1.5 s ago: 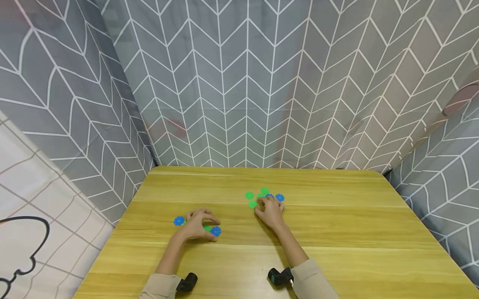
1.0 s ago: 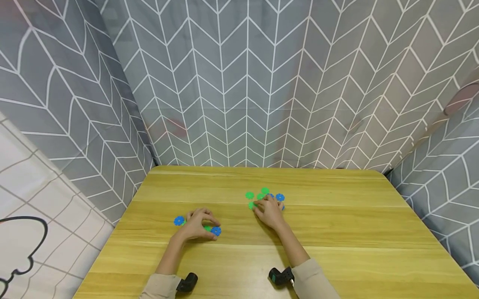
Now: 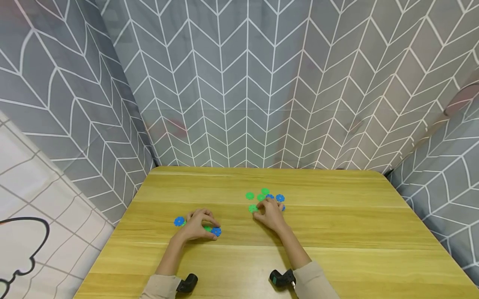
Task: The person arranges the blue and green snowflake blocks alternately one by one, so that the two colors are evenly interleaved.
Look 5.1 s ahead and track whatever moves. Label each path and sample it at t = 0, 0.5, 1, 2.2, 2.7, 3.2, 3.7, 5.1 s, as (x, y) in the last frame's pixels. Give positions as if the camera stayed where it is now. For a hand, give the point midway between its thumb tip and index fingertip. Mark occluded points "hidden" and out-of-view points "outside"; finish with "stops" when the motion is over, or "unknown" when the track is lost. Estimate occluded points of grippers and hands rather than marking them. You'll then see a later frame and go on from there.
green snowflake block: (253, 208) (240, 219) (233, 227) (227, 231) stops
right hand: (254, 213) (242, 222) (233, 233) (228, 236) (226, 236) (226, 236) (236, 226) (280, 210)

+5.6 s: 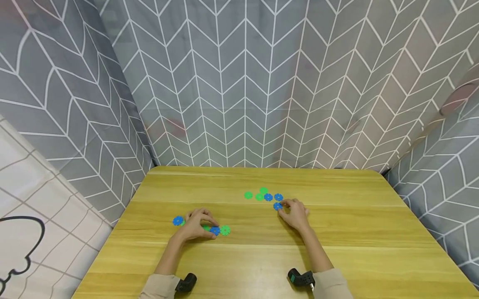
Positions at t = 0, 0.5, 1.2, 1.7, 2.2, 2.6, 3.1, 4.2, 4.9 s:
blue snowflake block: (278, 206) (278, 208) (277, 208) (278, 208) (277, 208) (278, 208) (264, 213) (236, 228) (234, 230)
left hand: (215, 236) (215, 236) (215, 236) (216, 235) (225, 234) stops
right hand: (279, 209) (280, 211) (280, 212) (279, 212) (279, 212) (279, 212) (265, 216) (237, 233) (235, 234)

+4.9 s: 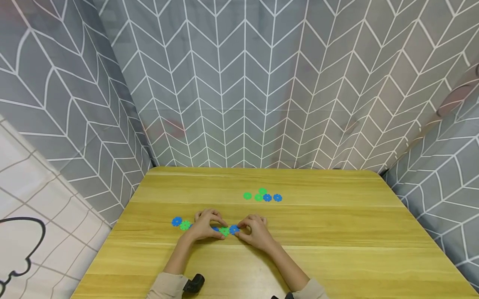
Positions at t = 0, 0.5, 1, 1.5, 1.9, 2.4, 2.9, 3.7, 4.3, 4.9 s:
left hand: (224, 236) (224, 236) (225, 236) (224, 236) (225, 236) (225, 236) (225, 236) (225, 236) (226, 235) (234, 236)
right hand: (234, 234) (235, 232) (249, 207) (249, 198) (249, 198) (246, 197) (249, 203) (250, 207) stops

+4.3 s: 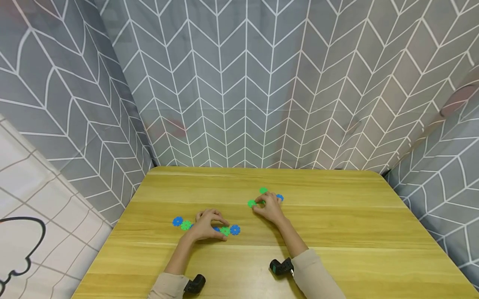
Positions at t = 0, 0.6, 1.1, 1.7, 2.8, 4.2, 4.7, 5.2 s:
green snowflake block: (251, 203) (252, 204) (252, 204) (248, 223) (245, 232) stops
right hand: (252, 207) (253, 207) (253, 208) (250, 227) (248, 233) (279, 199) stops

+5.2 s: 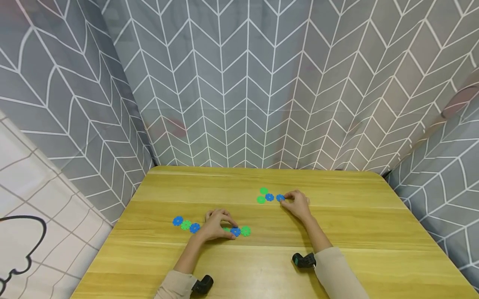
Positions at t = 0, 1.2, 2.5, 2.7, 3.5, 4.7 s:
blue snowflake block: (281, 198) (280, 198) (260, 221) (257, 226) (256, 230) (256, 230)
left hand: (235, 236) (247, 236) stops
right hand: (282, 201) (282, 201) (262, 226) (259, 230) (257, 235) (273, 204)

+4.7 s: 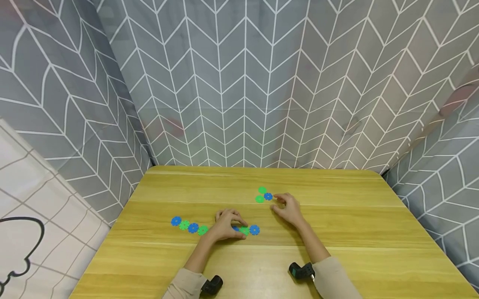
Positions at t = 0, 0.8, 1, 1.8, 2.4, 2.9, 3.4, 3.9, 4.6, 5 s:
green snowflake block: (259, 199) (259, 199) (259, 199) (259, 199) (261, 199) (262, 201) (262, 201) (262, 201) (266, 218) (265, 228)
right hand: (272, 203) (268, 199) (269, 198) (260, 202) (262, 203) (262, 204) (263, 204) (263, 205) (268, 222) (267, 233)

